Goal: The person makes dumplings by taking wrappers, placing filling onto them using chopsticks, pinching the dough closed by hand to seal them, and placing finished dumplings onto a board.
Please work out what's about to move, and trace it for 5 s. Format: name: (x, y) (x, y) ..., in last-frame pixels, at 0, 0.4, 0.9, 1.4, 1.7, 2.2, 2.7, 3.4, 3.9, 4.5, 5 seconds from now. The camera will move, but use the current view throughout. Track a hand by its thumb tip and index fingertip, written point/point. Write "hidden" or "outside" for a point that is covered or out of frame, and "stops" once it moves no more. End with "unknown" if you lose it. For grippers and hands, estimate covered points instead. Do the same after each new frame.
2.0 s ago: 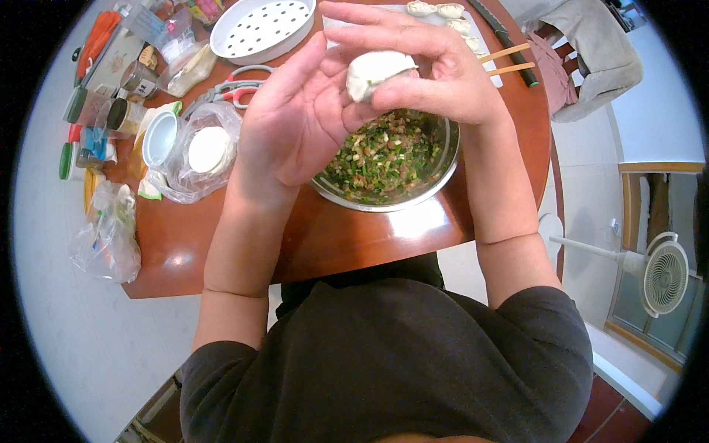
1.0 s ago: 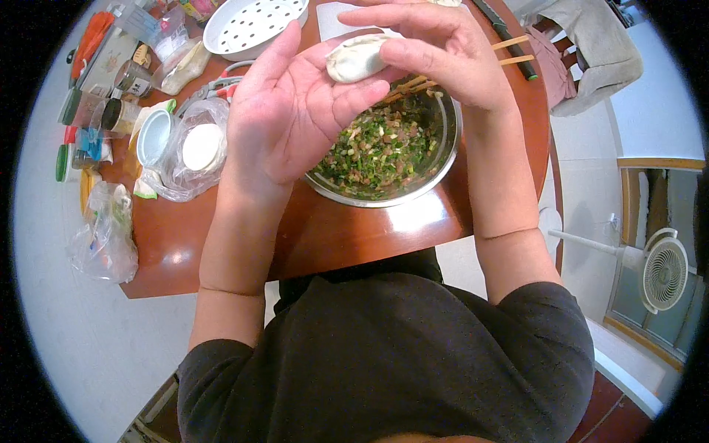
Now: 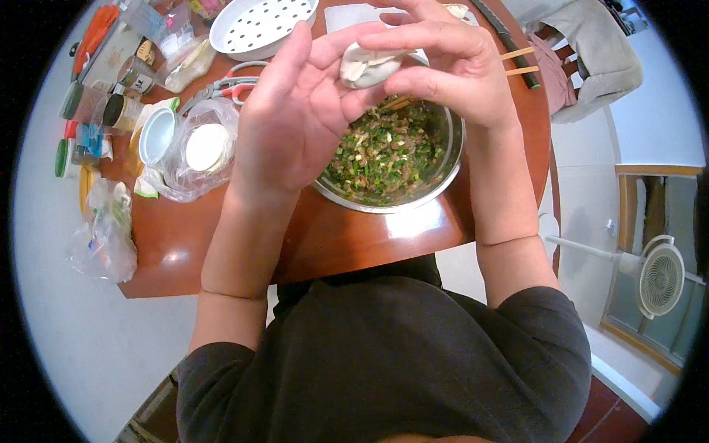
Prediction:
folded white dumpling: (371, 65) (367, 66) (374, 67) (411, 94) (583, 66) (444, 15) (428, 20) (433, 28) stops
pair of wooden chopsticks: (512, 62) (512, 62) (512, 62) (512, 62) (512, 62) (512, 62) (512, 62) (512, 62) (519, 130) (517, 126) (512, 116)
left hand: (282, 26)/(377, 19) (303, 25)/(391, 31) (313, 32)/(385, 32) (357, 46)/(414, 56) (382, 56)/(403, 43) (285, 23)/(321, 4) (276, 25)/(308, 3) (208, 43)/(221, 21) (205, 148)/(203, 136) (225, 148)/(205, 126) (213, 159)/(204, 144)
right hand: (393, 86)/(368, 28) (381, 82)/(364, 63) (401, 73)/outside (428, 109)/(409, 74) (575, 67)/(576, 54) (443, 19)/(439, 3) (430, 27)/(425, 13) (489, 77)/(469, 60) (435, 101)/(431, 100) (508, 75)/(496, 81) (496, 83)/(487, 87)

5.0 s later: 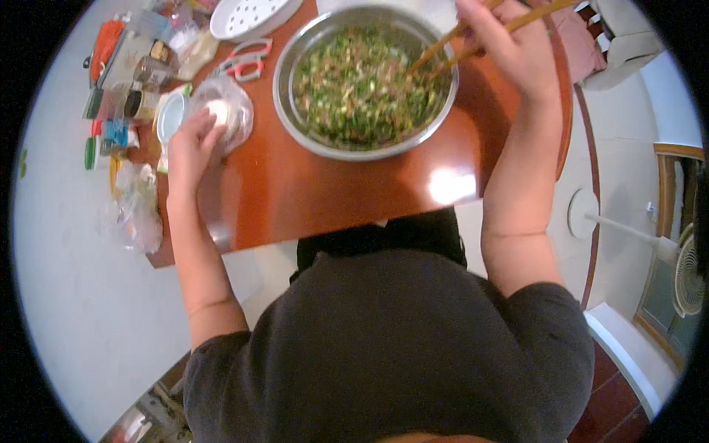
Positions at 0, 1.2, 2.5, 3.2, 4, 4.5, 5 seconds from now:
pair of wooden chopsticks: (479, 33) (468, 19) (456, 15) (435, 26) stops
round white dumpling wrapper: (217, 113) (265, 37) (314, 59) (312, 59) (317, 60) stops
left hand: (219, 130)/(211, 118) (217, 52)/(246, 19) (272, 61)/(318, 38) stops
right hand: (464, 10)/(463, 19) outside/(462, 1) outside outside outside stops

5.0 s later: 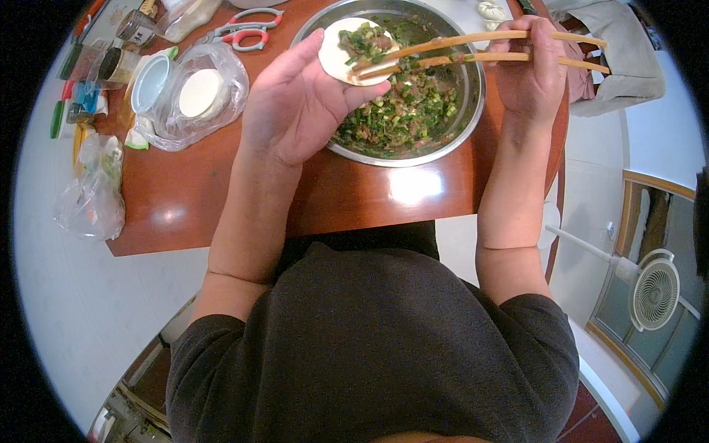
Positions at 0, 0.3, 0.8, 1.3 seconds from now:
pair of wooden chopsticks: (481, 48) (480, 43) (477, 40) (472, 36)

